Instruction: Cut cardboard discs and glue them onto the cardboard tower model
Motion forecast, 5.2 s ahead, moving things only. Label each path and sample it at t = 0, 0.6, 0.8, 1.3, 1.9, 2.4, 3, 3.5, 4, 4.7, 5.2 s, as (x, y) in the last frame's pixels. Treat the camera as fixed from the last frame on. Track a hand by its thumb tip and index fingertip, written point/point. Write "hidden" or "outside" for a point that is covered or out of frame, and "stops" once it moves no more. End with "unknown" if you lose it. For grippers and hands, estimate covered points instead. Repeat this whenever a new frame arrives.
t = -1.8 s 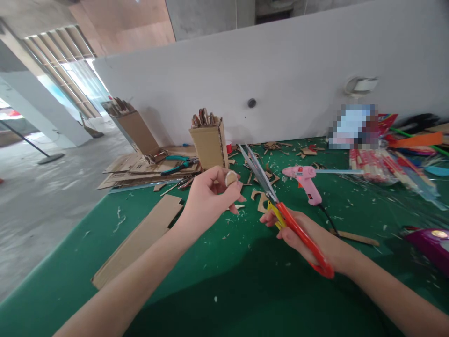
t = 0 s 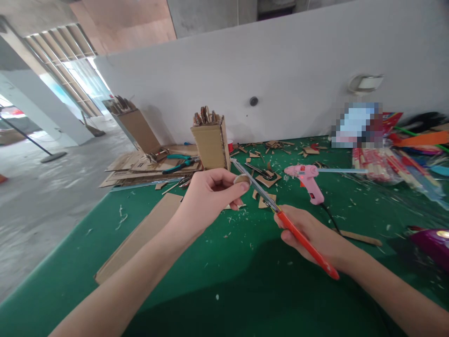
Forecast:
left hand: (251, 184)/(244, 191) (251, 179)/(249, 186) (250, 178)/(248, 192) (251, 182)/(246, 198) (250, 180)/(250, 184) (245, 177)/(245, 183) (246, 175)/(245, 183) (247, 178)/(246, 184) (248, 181)/(248, 186) (247, 178)/(247, 185) (246, 177)/(245, 186)
right hand: (273, 231)/(287, 234) (271, 227)/(288, 233) (269, 228)/(285, 233) (270, 229)/(287, 235) (271, 229)/(278, 228) (272, 229)/(283, 232) (273, 232)/(275, 233) (272, 231)/(278, 233) (267, 226)/(288, 234) (272, 232)/(271, 230) (275, 232)/(268, 226)

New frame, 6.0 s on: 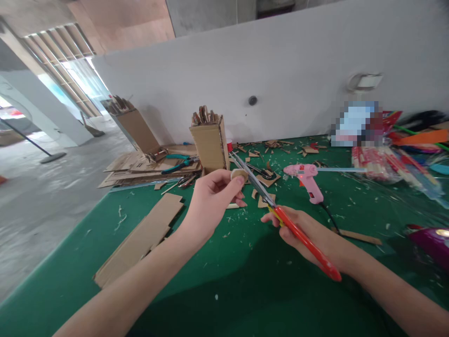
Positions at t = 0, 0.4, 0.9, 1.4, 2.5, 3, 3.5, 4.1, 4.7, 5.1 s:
right hand: (271, 229)/(267, 225) (268, 225)/(282, 234) (274, 231)/(270, 225) (278, 236)/(271, 226) (271, 219)/(282, 230) (272, 227)/(283, 228) (272, 227)/(278, 225) (269, 224)/(284, 228) (272, 230)/(276, 229) (271, 226)/(285, 230)

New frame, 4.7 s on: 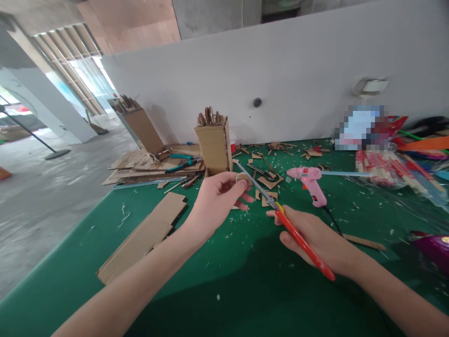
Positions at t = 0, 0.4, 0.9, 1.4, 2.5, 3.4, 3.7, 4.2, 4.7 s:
left hand: (250, 182)/(252, 187) (250, 185)/(254, 188) (249, 186)/(250, 195) (252, 180)/(253, 191) (252, 181)/(249, 196) (250, 178)/(248, 192) (247, 178)/(244, 194) (243, 183)/(241, 196) (250, 177)/(249, 191)
right hand: (275, 232)/(280, 231) (274, 228)/(289, 232) (277, 230)/(280, 232) (271, 230)/(281, 232) (274, 234)/(280, 232) (271, 230)/(275, 229) (267, 229)/(282, 235) (268, 231)/(280, 236) (269, 225)/(279, 229)

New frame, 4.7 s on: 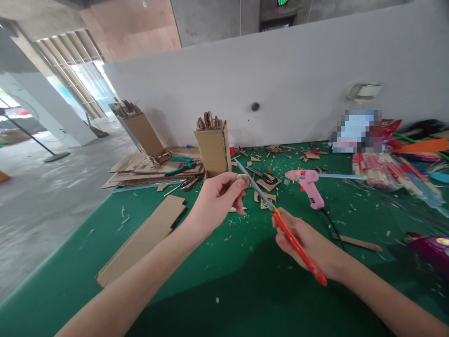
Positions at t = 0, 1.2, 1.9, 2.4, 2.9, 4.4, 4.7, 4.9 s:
right hand: (267, 227)/(277, 232) (270, 232)/(275, 230) (274, 232)/(279, 236) (270, 230)/(284, 237) (267, 231)/(284, 238) (271, 229)/(277, 232) (270, 228)/(278, 232) (269, 230)/(281, 235)

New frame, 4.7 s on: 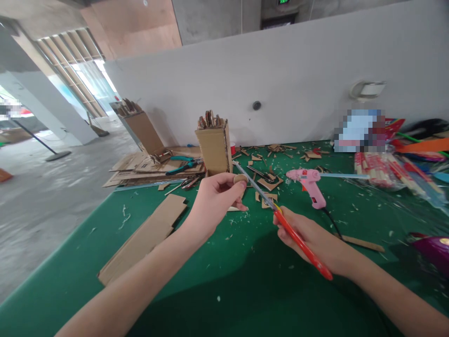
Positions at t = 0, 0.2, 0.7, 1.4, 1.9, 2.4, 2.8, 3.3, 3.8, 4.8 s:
red and yellow scissors: (276, 212) (275, 212) (274, 211) (284, 188) (273, 190) (277, 190) stops
small cardboard disc: (240, 180) (240, 180) (239, 181) hidden hidden hidden hidden hidden hidden (257, 228)
larger cardboard disc: hidden hidden hidden (207, 199) (207, 199) (207, 199) (210, 199) (209, 199) (220, 204) (258, 225)
left hand: (248, 183)/(246, 194) (245, 185)/(247, 191) (246, 185)/(246, 195) (247, 202)/(252, 199) (235, 208)/(239, 203) (206, 197)/(205, 200) (209, 199)/(210, 193) (207, 205)/(211, 197) (219, 213)/(225, 204) (261, 228)/(257, 224)
right hand: (272, 227)/(279, 231) (271, 229)/(283, 235) (270, 230)/(284, 233) (273, 205)/(283, 212) (279, 211)/(287, 209) (284, 203)/(289, 202) (278, 212)/(279, 210) (274, 220)/(273, 215) (272, 223)/(268, 214) (262, 234)/(256, 217)

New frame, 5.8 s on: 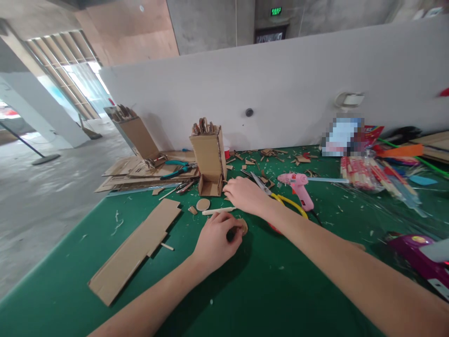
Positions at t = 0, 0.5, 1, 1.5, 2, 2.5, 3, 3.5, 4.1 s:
thin wooden stick: hidden (225, 176) (240, 219) hidden hidden hidden hidden hidden hidden
right hand: (227, 193)/(227, 197) (225, 175)/(225, 176) (245, 187)/(257, 205) (239, 198)/(250, 212) (237, 199)/(248, 213) (238, 198)/(248, 212) (234, 200)/(244, 210) (227, 203)/(237, 216) (228, 207)/(238, 221)

